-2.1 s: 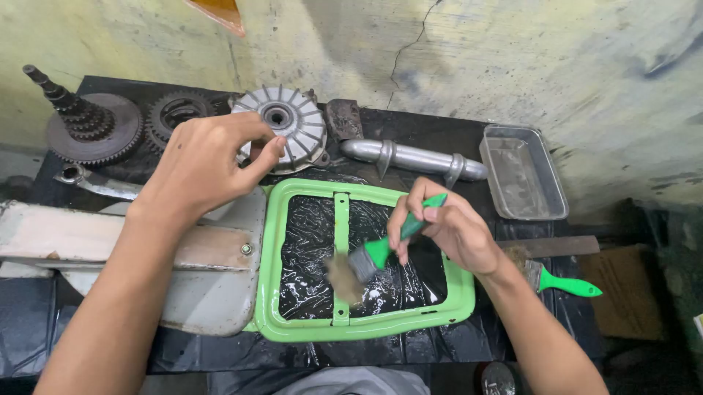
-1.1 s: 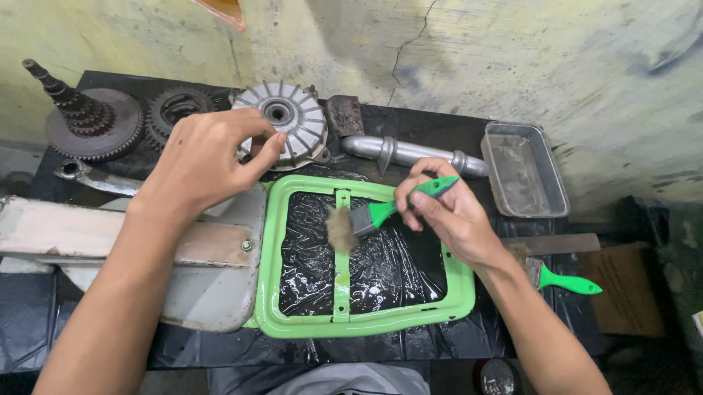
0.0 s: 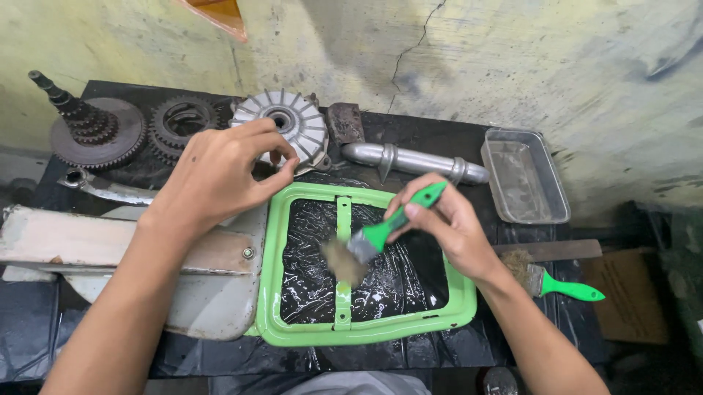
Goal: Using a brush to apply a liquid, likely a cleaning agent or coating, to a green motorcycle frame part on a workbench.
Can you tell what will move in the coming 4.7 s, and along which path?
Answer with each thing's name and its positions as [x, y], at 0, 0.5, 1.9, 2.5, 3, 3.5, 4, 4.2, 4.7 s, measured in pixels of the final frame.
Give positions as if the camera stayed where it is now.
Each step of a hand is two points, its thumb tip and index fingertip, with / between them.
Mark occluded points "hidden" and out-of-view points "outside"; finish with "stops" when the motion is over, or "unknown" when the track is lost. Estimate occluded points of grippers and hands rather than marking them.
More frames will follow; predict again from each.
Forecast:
green-handled paintbrush: [378, 234] [373, 273] [372, 268] [373, 261] [374, 245] [379, 235] [362, 201] [345, 206] [350, 202]
right hand: [407, 210]/[404, 204] [395, 247]/[388, 242] [394, 240]/[389, 235] [402, 237]/[398, 233] [407, 228]/[403, 224] [415, 223]/[406, 222] [390, 216]/[377, 218] [382, 226]/[362, 229] [376, 219]/[365, 221]

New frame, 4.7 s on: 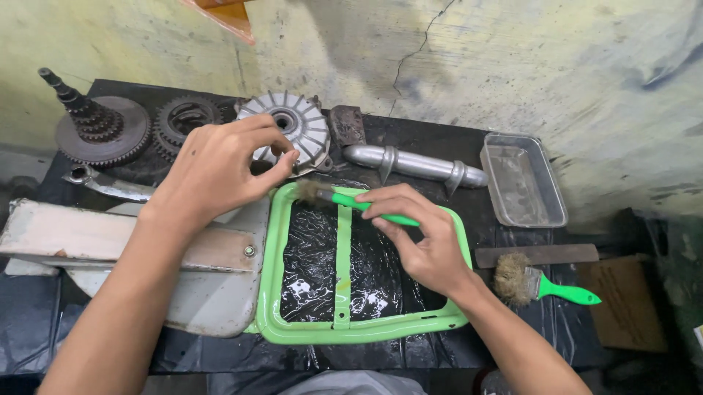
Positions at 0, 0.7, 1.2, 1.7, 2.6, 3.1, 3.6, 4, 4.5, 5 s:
green-handled paintbrush: [351, 202] [327, 224] [323, 232] [310, 301] [325, 207] [338, 203] [322, 221] [316, 226] [319, 249] [326, 232]
right hand: [377, 219]/[366, 221] [357, 232]/[347, 236] [355, 236]/[346, 245] [345, 291]/[340, 303] [355, 224]/[342, 229] [361, 223]/[350, 227] [344, 240]/[327, 248] [344, 242]/[328, 256] [351, 262]/[339, 278] [364, 247]/[364, 255]

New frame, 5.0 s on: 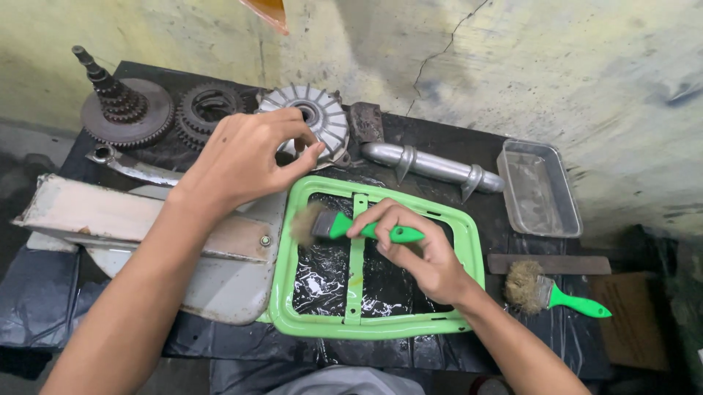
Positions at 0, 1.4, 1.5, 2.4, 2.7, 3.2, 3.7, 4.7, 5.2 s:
green-handled paintbrush: [347, 227] [341, 257] [346, 228] [433, 210] [500, 210] [503, 248] [499, 274] [498, 264] [473, 192]
right hand: [384, 244]/[384, 253] [369, 260]/[376, 262] [368, 242]/[375, 248] [438, 211]/[431, 215] [516, 201]/[505, 206] [517, 235]/[505, 245] [509, 256]/[507, 266] [501, 241]/[495, 249] [492, 191]/[483, 191]

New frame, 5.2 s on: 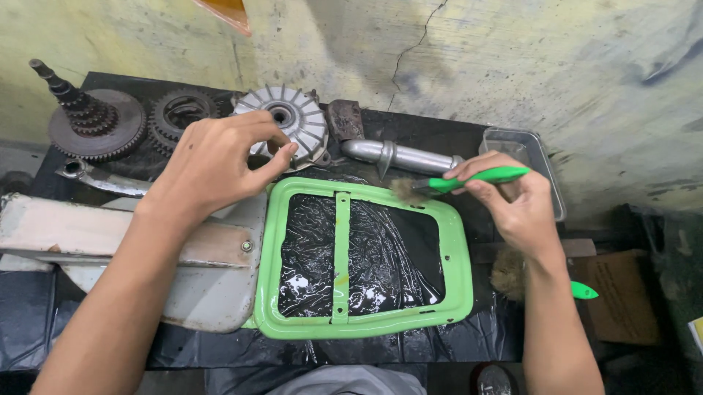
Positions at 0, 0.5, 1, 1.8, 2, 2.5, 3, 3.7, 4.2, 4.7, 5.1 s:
green-handled paintbrush: [450, 183] [459, 195] [471, 196] [476, 202] [448, 195] [478, 207] [436, 198] [443, 192] [456, 195] [451, 201] [396, 196]
right hand: [469, 181]/[461, 181] [473, 185]/[468, 186] [483, 175]/[481, 184] [480, 174]/[477, 189] [460, 179]/[457, 185] [479, 175]/[478, 194] [449, 191]/[449, 200] [459, 185]/[454, 184] [462, 175]/[459, 185] [455, 187]/[450, 198] [410, 202]/[405, 202]

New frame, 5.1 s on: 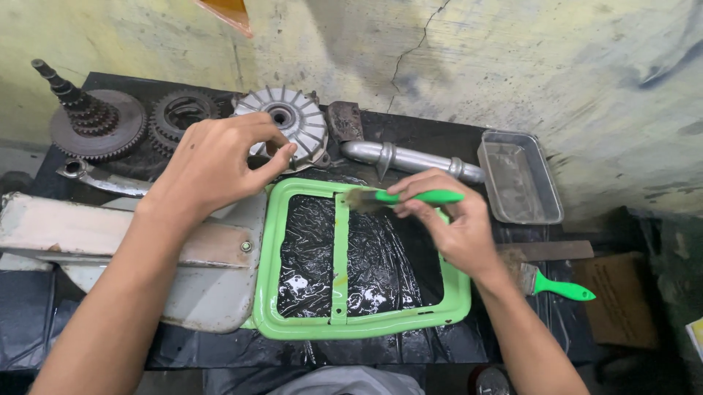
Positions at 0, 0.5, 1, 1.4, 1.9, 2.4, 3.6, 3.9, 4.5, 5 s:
green-handled paintbrush: [394, 197] [376, 252] [372, 278] [371, 224] [413, 278] [422, 279] [459, 229] [459, 225] [471, 220] [464, 199]
right hand: [408, 203]/[403, 203] [394, 249]/[386, 259] [388, 275]/[382, 283] [384, 234]/[383, 241] [407, 264]/[414, 279] [405, 264]/[421, 281] [462, 208]/[460, 214] [462, 201]/[462, 206] [468, 192]/[472, 202] [471, 178]/[467, 189]

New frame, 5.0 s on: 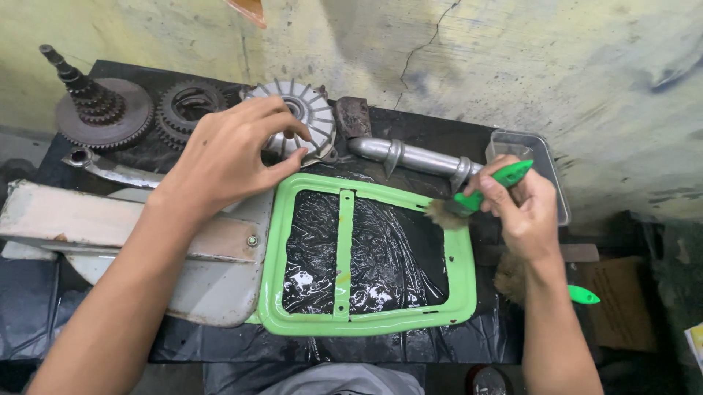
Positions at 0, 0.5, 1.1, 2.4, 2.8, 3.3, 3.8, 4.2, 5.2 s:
green-handled paintbrush: [473, 199] [452, 201] [463, 196] [459, 195] [457, 198] [458, 198] [456, 200] [458, 200] [482, 198]
dark rusty metal block: [353, 118] [353, 118] [353, 118] [353, 118] [360, 121] [357, 121] [355, 123] [356, 111] [398, 248]
left hand: [303, 150]/[300, 142] [304, 149]/[301, 137] [304, 147]/[298, 141] [316, 155]/[317, 144] [363, 119]/[350, 97] [358, 107]/[349, 97] [360, 103]/[345, 89] [370, 89]/[350, 100] [378, 231]/[364, 228]
right hand: [482, 178]/[477, 188] [457, 184]/[454, 196] [470, 176]/[463, 190] [464, 190]/[467, 198] [456, 190]/[451, 200] [460, 188]/[453, 200] [458, 189]/[455, 201] [460, 189]/[454, 200] [504, 170]/[492, 185]

